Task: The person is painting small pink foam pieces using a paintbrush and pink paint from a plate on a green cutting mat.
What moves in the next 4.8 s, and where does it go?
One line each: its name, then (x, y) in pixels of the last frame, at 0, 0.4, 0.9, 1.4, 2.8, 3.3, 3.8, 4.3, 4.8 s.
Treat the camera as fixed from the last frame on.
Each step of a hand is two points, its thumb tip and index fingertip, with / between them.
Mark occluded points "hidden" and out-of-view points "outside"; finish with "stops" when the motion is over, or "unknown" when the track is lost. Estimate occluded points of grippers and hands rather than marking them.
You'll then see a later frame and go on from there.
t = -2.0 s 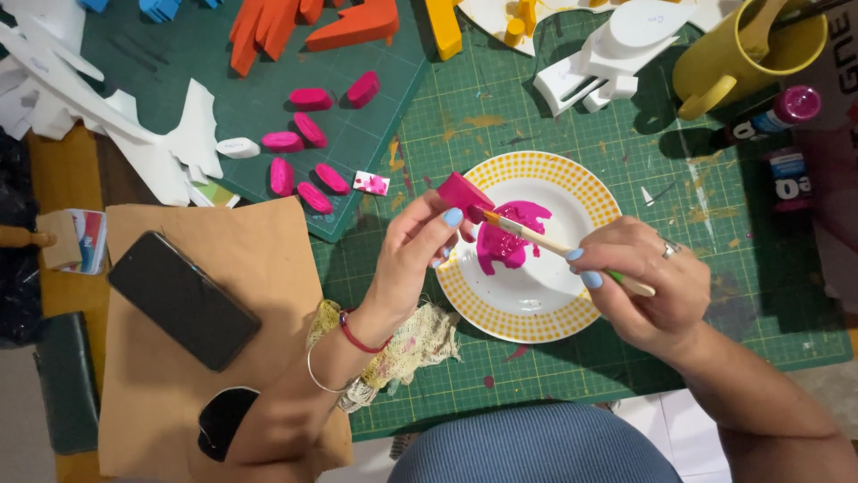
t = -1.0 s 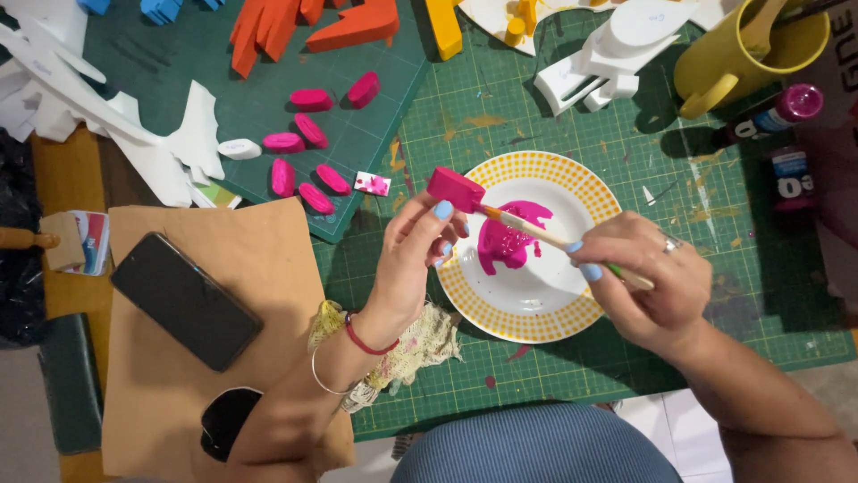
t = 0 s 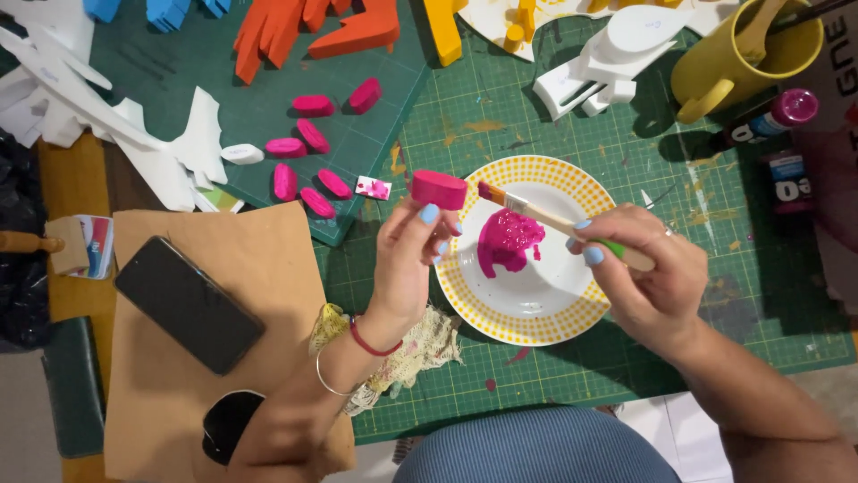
wooden-handled paintbrush: (563, 225) (555, 235) (544, 249) (555, 244) (550, 255) (549, 250) (555, 250) (559, 256) (533, 244)
pink oval foam piece: (440, 189) (446, 195) (447, 192) (455, 199) (464, 202) (476, 208) (470, 205) (464, 199) (461, 196)
left hand: (433, 209)/(449, 196) (437, 212)/(458, 208) (434, 206)/(455, 212) (441, 213)/(464, 221) (461, 221)/(453, 231) (469, 228)/(455, 241) (466, 226)/(461, 234) (464, 218)/(464, 222) (462, 217)/(468, 222)
right hand: (589, 242)/(581, 229) (579, 257)/(572, 241) (572, 271)/(559, 258) (587, 264)/(576, 256) (564, 281)/(573, 272) (564, 285)/(568, 266) (573, 289)/(577, 267) (581, 280)/(587, 273) (553, 288)/(554, 259)

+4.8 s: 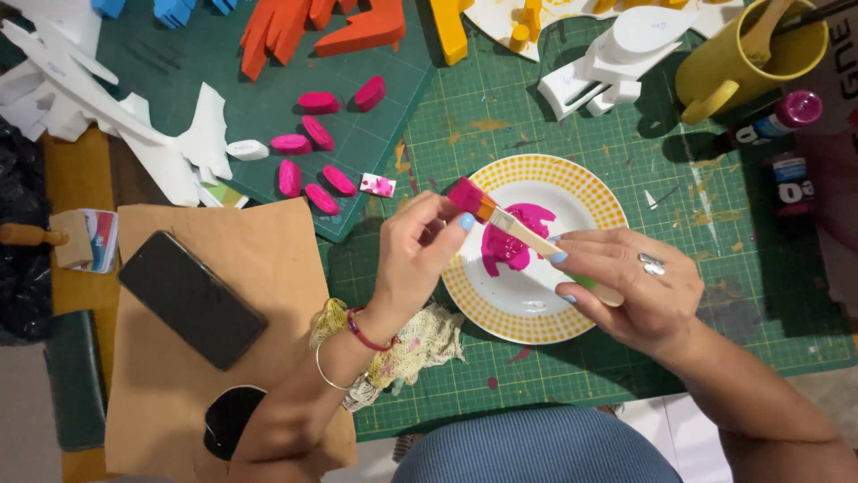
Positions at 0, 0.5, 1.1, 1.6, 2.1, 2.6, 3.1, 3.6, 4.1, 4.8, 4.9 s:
wooden-handled paintbrush: (539, 244) (559, 248) (538, 284) (585, 242) (597, 262) (599, 251) (596, 185) (502, 170) (454, 108) stops
pink oval foam piece: (466, 196) (441, 192) (449, 199) (476, 237) (461, 218) (417, 177) (332, 116) (356, 114) (368, 115) (386, 125) (387, 124)
left hand: (467, 217)/(472, 222) (426, 201)/(441, 218) (437, 212)/(456, 211) (462, 243)/(490, 237) (443, 226)/(472, 216) (410, 193)/(416, 196) (323, 134)/(321, 129) (348, 132)/(342, 128) (359, 135)/(354, 116) (375, 139)/(370, 122) (376, 140)/(371, 122)
right hand: (558, 288)/(560, 259) (580, 281)/(578, 265) (563, 326)/(557, 304) (619, 266)/(608, 248) (646, 278)/(620, 272) (649, 260)/(622, 248) (634, 173)/(627, 176) (545, 178)/(520, 161) (471, 110)/(455, 99) stops

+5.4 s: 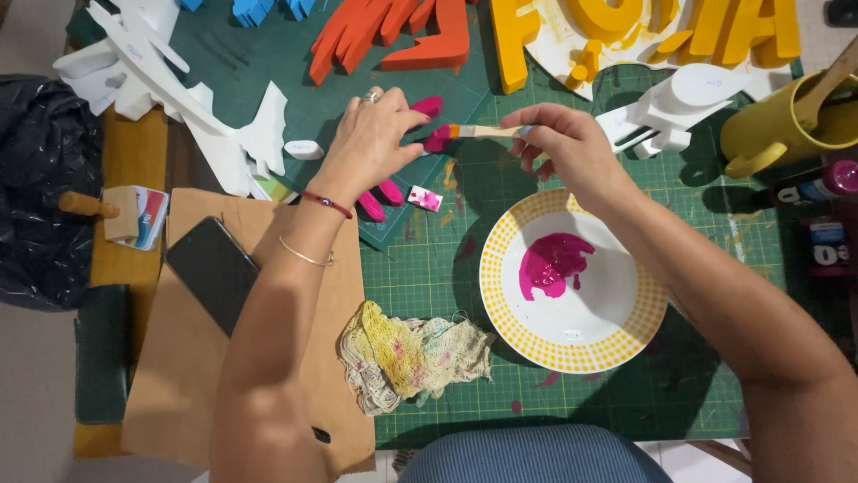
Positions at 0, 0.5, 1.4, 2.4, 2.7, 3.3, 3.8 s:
wooden-handled paintbrush: (507, 131) (504, 137) (501, 140) (478, 139) (487, 135) (483, 133) (492, 153)
pink oval foam piece: (437, 140) (423, 156) (411, 147) hidden hidden (411, 137) (411, 137)
left hand: (420, 149)/(423, 125) (404, 156)/(406, 135) (403, 150)/(385, 129) (411, 142)/(401, 126) (419, 153)/(404, 123) (408, 153)/(398, 119) (407, 153)/(401, 122)
right hand: (524, 135)/(508, 125) (531, 140)/(504, 134) (521, 144)/(495, 139) (490, 142)/(466, 134) (498, 138)/(475, 133) (495, 137)/(474, 125) (506, 156)/(484, 145)

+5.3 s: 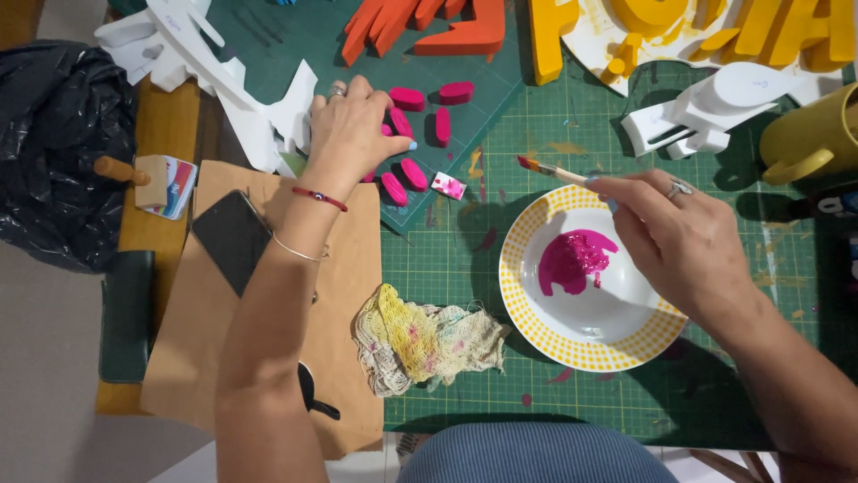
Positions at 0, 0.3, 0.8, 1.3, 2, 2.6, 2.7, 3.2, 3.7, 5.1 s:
wooden-handled paintbrush: (585, 181) (593, 186) (617, 210) (692, 238) (671, 231) (613, 278) (606, 281) (613, 278) (623, 281) (676, 253)
pink oval foam piece: (399, 123) (401, 123) (462, 145) (564, 230) (568, 249) (556, 229) (556, 229) (557, 226) (559, 229) (581, 236)
left hand: (410, 142)/(384, 110) (411, 139)/(386, 117) (461, 178)/(459, 123) (552, 251)/(569, 210) (551, 270)/(573, 231) (549, 260)/(565, 202) (550, 261)/(566, 201) (544, 252)/(566, 194) (549, 252)/(568, 196) (577, 268)/(597, 218)
right hand: (625, 200)/(597, 184) (637, 207)/(605, 190) (660, 228)/(649, 217) (734, 242)/(732, 233) (708, 231)/(708, 226) (627, 328)/(616, 320) (619, 330)/(603, 321) (637, 337)/(614, 316) (635, 314)/(628, 309) (730, 260)/(713, 251)

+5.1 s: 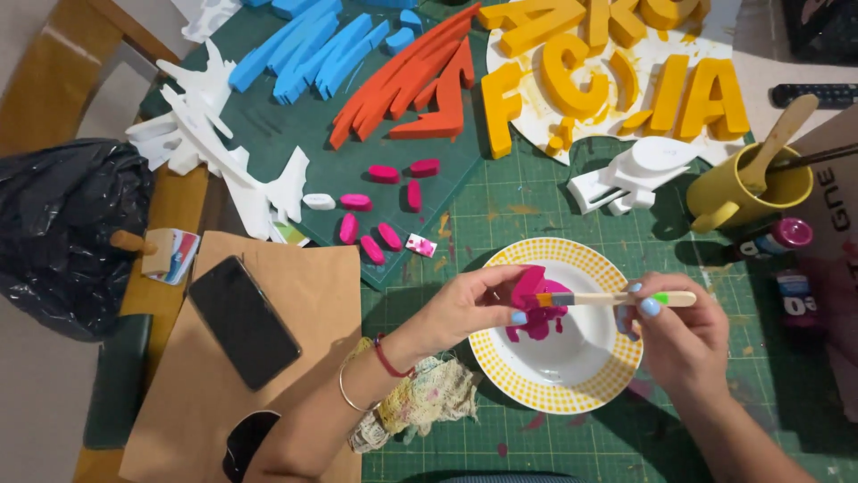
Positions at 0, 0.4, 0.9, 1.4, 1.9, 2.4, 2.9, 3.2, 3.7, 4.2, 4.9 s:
wooden-handled paintbrush: (606, 298) (608, 294) (631, 274) (616, 289) (623, 278) (643, 280) (606, 298) (628, 290) (627, 301) (617, 302) (624, 291)
pink oval foam piece: (528, 287) (535, 286) (526, 270) (524, 267) (527, 273) (521, 267) (527, 276) (520, 267) (521, 271) stops
left hand: (525, 315)/(542, 271) (519, 303)/(538, 285) (515, 290)/(529, 283) (507, 282)/(519, 268) (506, 283)/(525, 274) (504, 280)/(515, 278) (505, 288)/(517, 284) (499, 280)/(509, 273) (500, 285)/(506, 278) (503, 288)/(510, 282) (500, 284)/(516, 278)
right hand: (649, 302)/(635, 295) (649, 300)/(637, 291) (667, 283)/(659, 274) (653, 303)/(650, 291) (661, 285)/(655, 274) (682, 296)/(671, 283) (638, 308)/(624, 304) (663, 299)/(650, 299) (655, 311)/(648, 314) (648, 317)/(636, 318) (666, 297)/(651, 299)

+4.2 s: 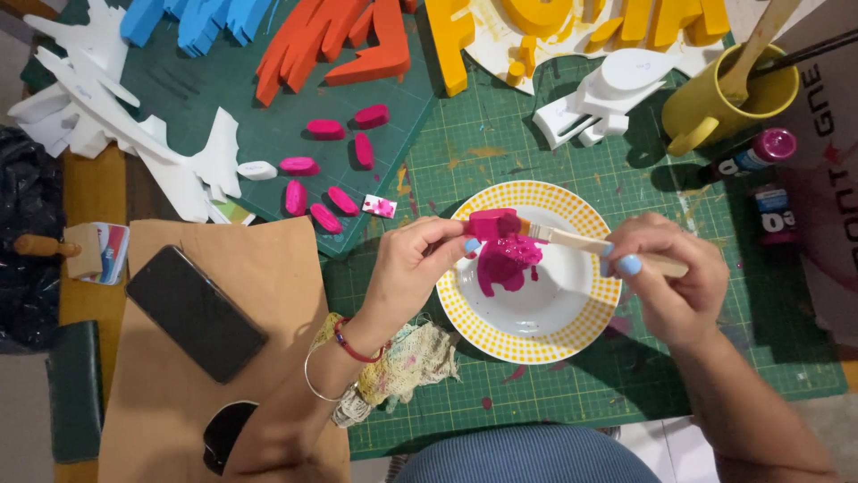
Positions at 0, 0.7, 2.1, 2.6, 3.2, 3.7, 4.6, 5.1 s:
wooden-handled paintbrush: (590, 244) (597, 231) (580, 203) (567, 214) (542, 229) (556, 223) (604, 204) (596, 250)
pink oval foam piece: (493, 224) (491, 226) (506, 241) (519, 259) (539, 284) (531, 274) (488, 250) (490, 240)
left hand: (468, 242)/(476, 234) (465, 238)/(483, 228) (491, 249)/(507, 236) (505, 267)/(522, 255) (512, 282)/(526, 278) (515, 283)/(522, 252) (472, 279)/(498, 236) (479, 265)/(503, 227)
right hand: (623, 257)/(612, 259) (642, 233)/(626, 236) (590, 247)/(582, 232) (563, 276)/(561, 241) (538, 295)/(537, 260) (547, 274)/(548, 252) (637, 251)/(631, 232) (664, 247)/(634, 248)

